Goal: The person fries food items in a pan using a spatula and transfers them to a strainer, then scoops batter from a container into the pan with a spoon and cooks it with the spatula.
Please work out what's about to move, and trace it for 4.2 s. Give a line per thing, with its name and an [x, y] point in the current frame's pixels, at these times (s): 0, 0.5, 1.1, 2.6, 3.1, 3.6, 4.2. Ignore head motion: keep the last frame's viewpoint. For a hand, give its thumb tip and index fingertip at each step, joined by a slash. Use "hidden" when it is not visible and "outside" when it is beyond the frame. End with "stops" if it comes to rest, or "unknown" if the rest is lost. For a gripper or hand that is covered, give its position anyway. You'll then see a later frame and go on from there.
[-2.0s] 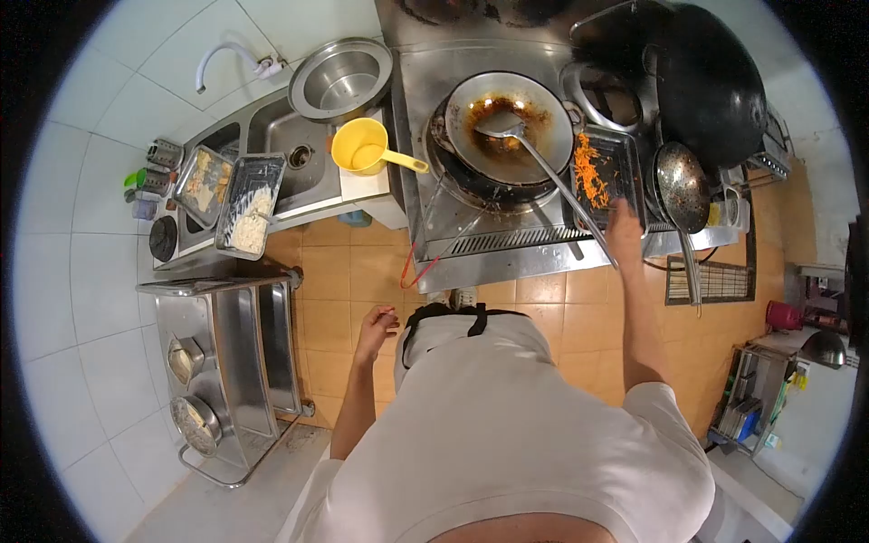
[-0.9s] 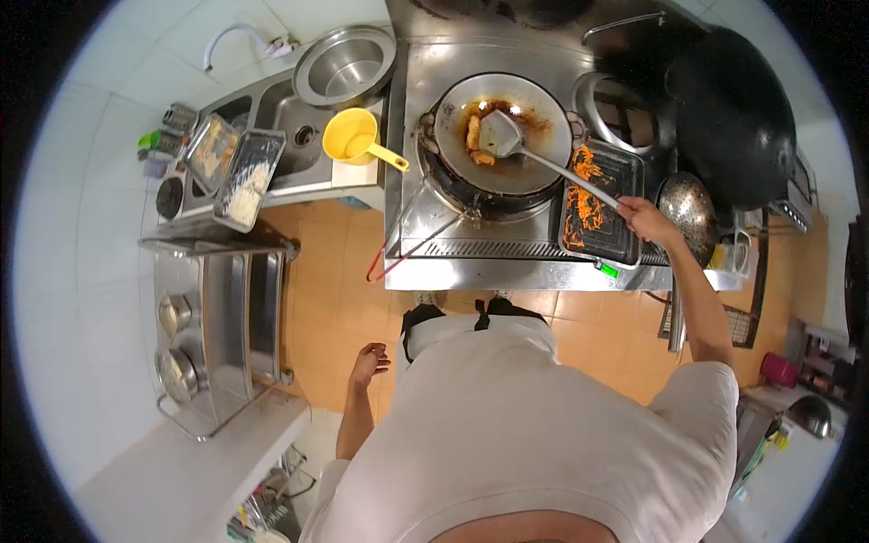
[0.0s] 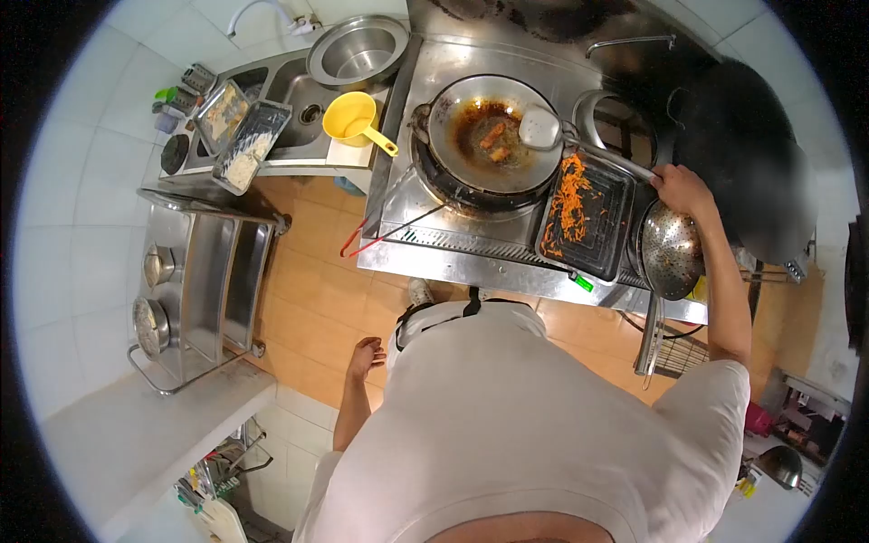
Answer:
long metal spatula: [593, 149] [541, 173] [529, 178] [517, 216] [538, 206] [567, 214] [562, 202]
longer fried food piece: [493, 136] [480, 119] [475, 112] [468, 164] [508, 193] [521, 207] [511, 188]
shorter fried food piece: [500, 153] [472, 133] [465, 130] [470, 171] [489, 188] [489, 194] [482, 186]
left hand: [377, 341]/[380, 341] [381, 360]/[384, 358] [368, 340]/[370, 339] [389, 290]/[384, 299] [498, 313]/[491, 320] [498, 341]/[501, 336] [475, 339]/[474, 328]
right hand: [655, 177]/[657, 174] [593, 215]/[591, 216] [575, 232]/[576, 227] [546, 295]/[554, 279] [586, 278]/[592, 259] [612, 252]/[611, 257] [609, 235]/[607, 245]

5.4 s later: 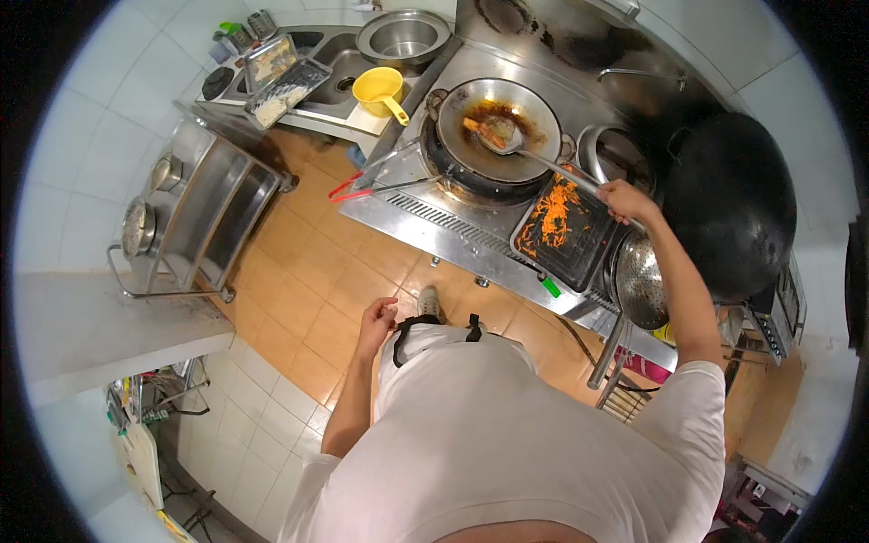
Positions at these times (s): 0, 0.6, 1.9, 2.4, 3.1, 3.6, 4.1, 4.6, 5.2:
long metal spatula: [554, 167] [539, 171] [544, 169] [538, 168] [546, 191] [544, 191] [545, 192] [546, 197] [574, 166]
longer fried food piece: [490, 136] [490, 125] [489, 125] [481, 127] [491, 151] [489, 152] [486, 153] [480, 159] [515, 131]
shorter fried food piece: [471, 125] [473, 110] [473, 110] [474, 110] [475, 141] [472, 143] [469, 143] [481, 140] [494, 136]
left hand: [395, 308]/[397, 301] [384, 311]/[385, 305] [358, 356]/[360, 355] [357, 356]/[359, 354] [364, 348]/[366, 346] [363, 354]/[364, 351] [363, 349]/[362, 346] [363, 353]/[362, 348] [362, 359]/[362, 355]
right hand: [598, 191]/[600, 201] [578, 205]/[573, 206] [580, 202]/[578, 198] [573, 202]/[569, 202] [589, 238]/[588, 225] [589, 244]/[590, 229] [591, 247]/[591, 231] [589, 238]/[589, 229] [609, 201]/[609, 198]

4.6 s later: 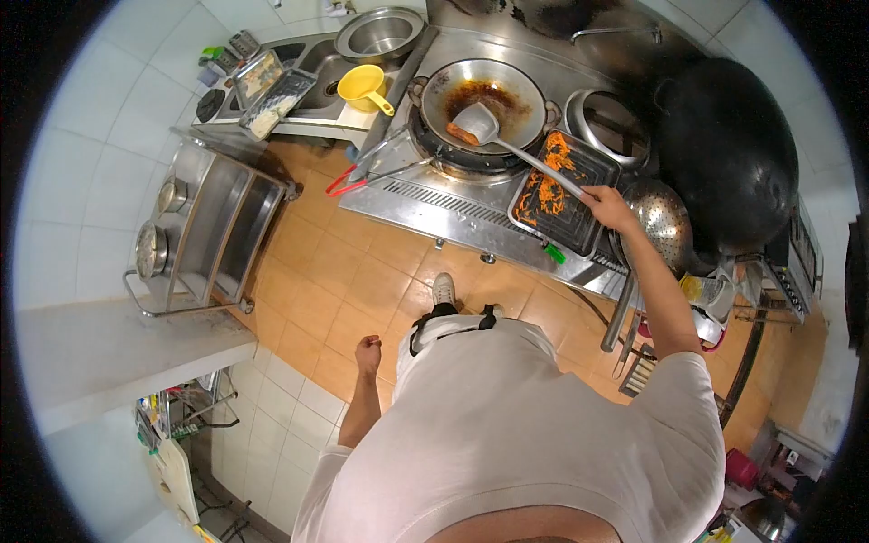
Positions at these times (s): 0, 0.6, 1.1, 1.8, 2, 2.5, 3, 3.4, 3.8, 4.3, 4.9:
long metal spatula: [534, 162] [557, 128] [537, 140] [538, 146] [533, 149] [534, 149] [537, 156] stops
longer fried food piece: [463, 134] [493, 103] [466, 123] [460, 126] [454, 124] [463, 112] [464, 121] stops
shorter fried food piece: [461, 115] [474, 111] [468, 133] [456, 134] [449, 132] [459, 124] [464, 134] stops
right hand: [583, 197]/[582, 188] [597, 157]/[597, 155] [588, 164]/[588, 159] [595, 166]/[592, 162] [589, 171]/[585, 168] [589, 174]/[586, 164] [596, 198]/[595, 186] [596, 207]/[595, 191] [598, 204]/[596, 189] stops

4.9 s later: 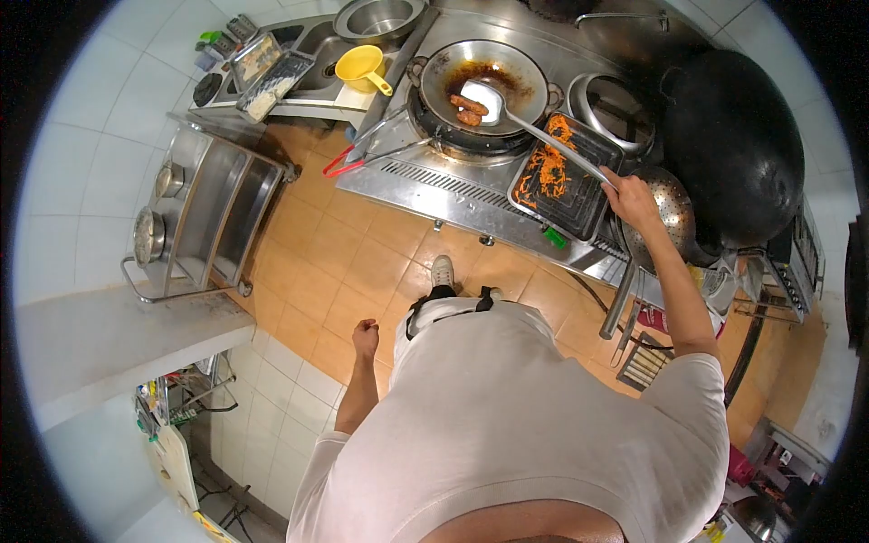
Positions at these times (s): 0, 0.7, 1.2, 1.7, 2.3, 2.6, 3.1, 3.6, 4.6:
long metal spatula: [545, 137] [544, 140] [534, 139] [526, 138] [533, 143] [531, 141] [531, 145] [537, 149] [678, 293]
longer fried food piece: [468, 105] [468, 105] [465, 103] [461, 101] [466, 103] [464, 105] [461, 108] [463, 100] [679, 222]
shorter fried food piece: [468, 118] [468, 118] [464, 115] [459, 113] [463, 115] [461, 116] [458, 117] [458, 109] [668, 223]
left hand: [374, 324]/[373, 321] [377, 320]/[377, 319] [379, 312]/[381, 320] [379, 309]/[380, 326] [372, 300]/[372, 311] [376, 292]/[376, 305] [373, 290]/[372, 300] [383, 302]/[380, 309] [462, 250]/[452, 257]
right hand: [606, 186]/[603, 168] [604, 188]/[602, 171] [593, 189]/[591, 174] [580, 185]/[580, 174] [587, 192]/[586, 179] [584, 191]/[583, 177] [579, 186]/[578, 174] [580, 185]/[576, 179] [669, 344]/[670, 337]

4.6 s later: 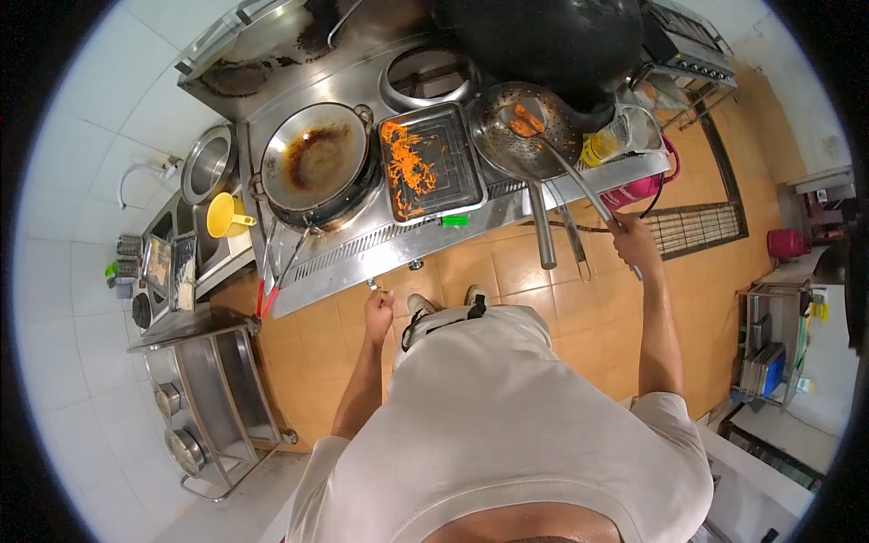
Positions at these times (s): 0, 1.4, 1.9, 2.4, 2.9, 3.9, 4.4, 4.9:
long metal spatula: [574, 176] [410, 167] [314, 193] [303, 200] stops
longer fried food piece: [528, 118] [515, 137] stops
shorter fried food piece: [520, 128] [514, 148] stops
metal spoon: hidden hidden hidden hidden hidden hidden [154, 383] [150, 402]
left hand: [391, 293]/[389, 304] [412, 303]/[412, 311] [304, 359]/[320, 370] [235, 377]/[245, 384] [197, 405]/[201, 403] [171, 408]/[180, 403] [163, 414]/[166, 404] [154, 399]/[161, 388]
right hand: [611, 222]/[609, 215] [481, 234]/[474, 203] [372, 227]/[356, 205] [351, 256]/[343, 224] [176, 327]/[167, 314] [156, 393]/[158, 389] [137, 401]/[135, 398] [156, 408]/[151, 404]

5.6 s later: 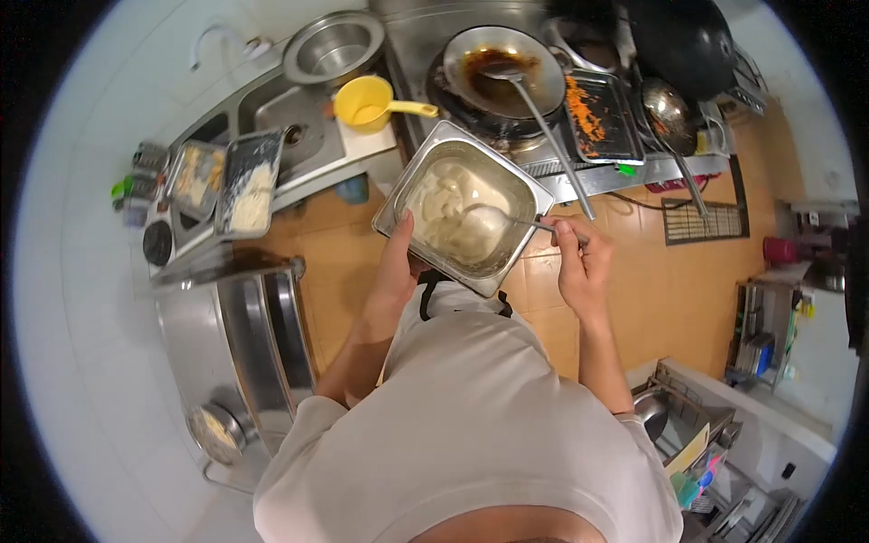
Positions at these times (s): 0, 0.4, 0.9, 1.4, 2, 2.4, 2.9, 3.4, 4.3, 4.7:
square steel batter container: [463, 208] [521, 156] [560, 142] [558, 147] [539, 153] [529, 134] [497, 121] [491, 138] [541, 108] [534, 112]
metal spoon: [520, 221] [580, 154] [614, 108] [609, 120] [601, 130] [597, 110] [593, 67] [555, 72] [591, 97] [590, 111]
batter-coated food slice: hidden hidden hidden [599, 145] [575, 158] [565, 124] [567, 69] [534, 77] hidden hidden
left hand: [402, 208]/[426, 204] [474, 144]/[482, 147] [547, 156]/[536, 153] [551, 168]/[527, 164] [516, 170]/[506, 162] [503, 144]/[506, 144] [479, 129]/[481, 136] [476, 150]/[472, 153] [524, 118]/[519, 119] [521, 127]/[501, 125]
right hand: [560, 225]/[548, 224] [600, 147]/[596, 151] [631, 112]/[632, 106] [618, 95]/[614, 100] [614, 101]/[610, 117] [619, 86]/[611, 97] [613, 54]/[606, 63] [559, 57]/[563, 62] [607, 82]/[603, 85] [599, 89]/[595, 97]

